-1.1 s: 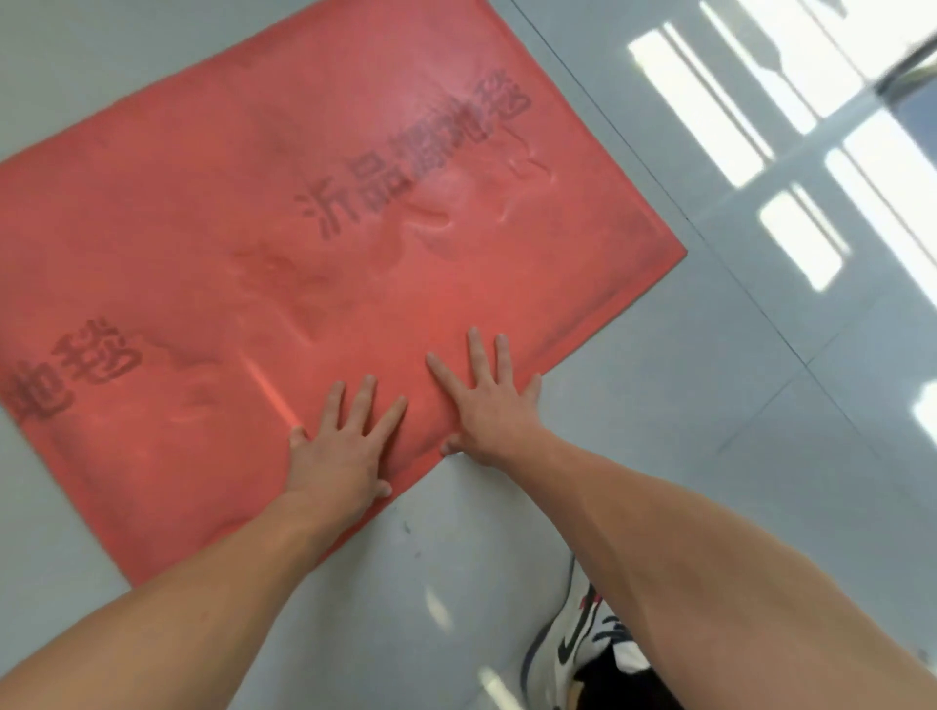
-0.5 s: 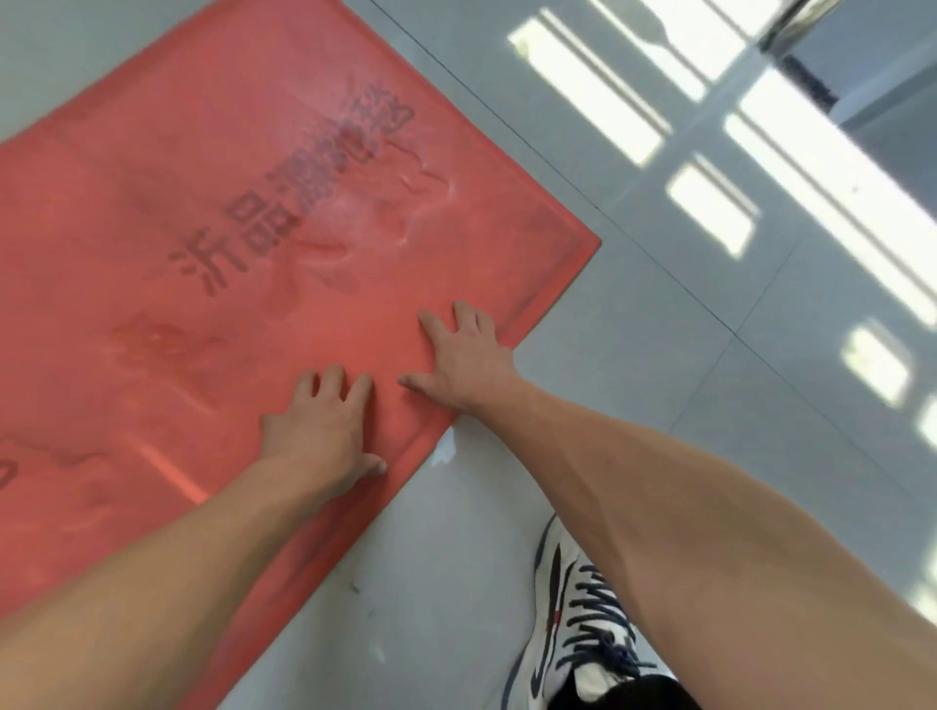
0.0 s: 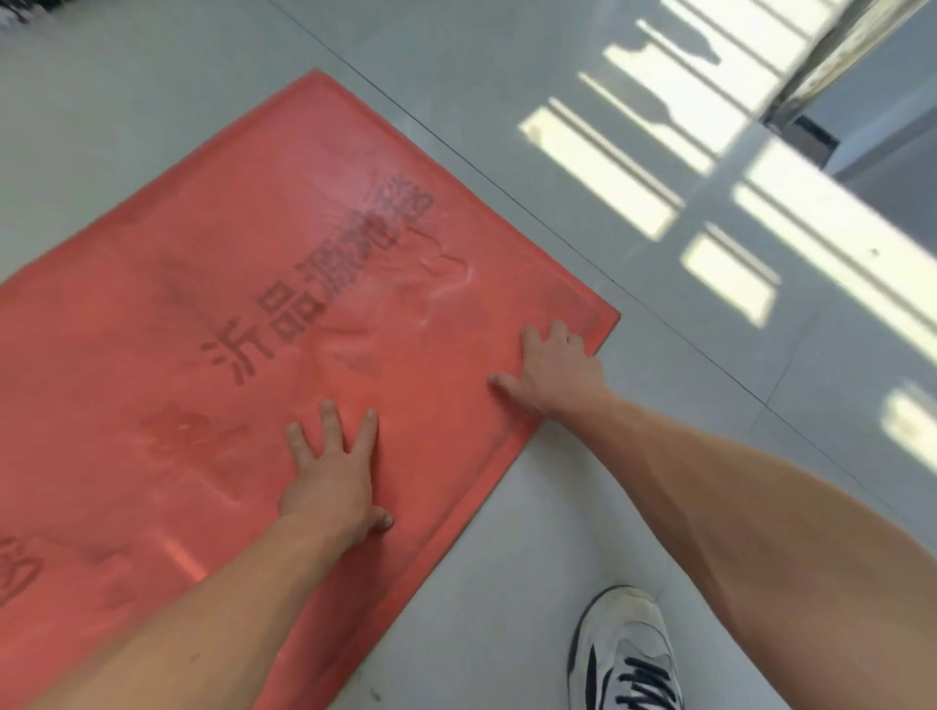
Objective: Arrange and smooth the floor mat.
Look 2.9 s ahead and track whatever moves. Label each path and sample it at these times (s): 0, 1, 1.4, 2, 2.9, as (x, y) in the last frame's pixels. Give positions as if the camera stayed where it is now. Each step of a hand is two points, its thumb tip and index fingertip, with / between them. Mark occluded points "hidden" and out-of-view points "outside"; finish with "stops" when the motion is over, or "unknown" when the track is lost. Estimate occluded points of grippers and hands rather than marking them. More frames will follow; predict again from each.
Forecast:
left hand: (391, 522)/(370, 407) (386, 513)/(371, 405) (395, 442)/(369, 364) (430, 364)/(396, 272) (424, 361)/(397, 273)
right hand: (490, 372)/(530, 328) (486, 342)/(537, 255) (482, 338)/(536, 256) (467, 302)/(504, 228) (334, 198)/(344, 132)

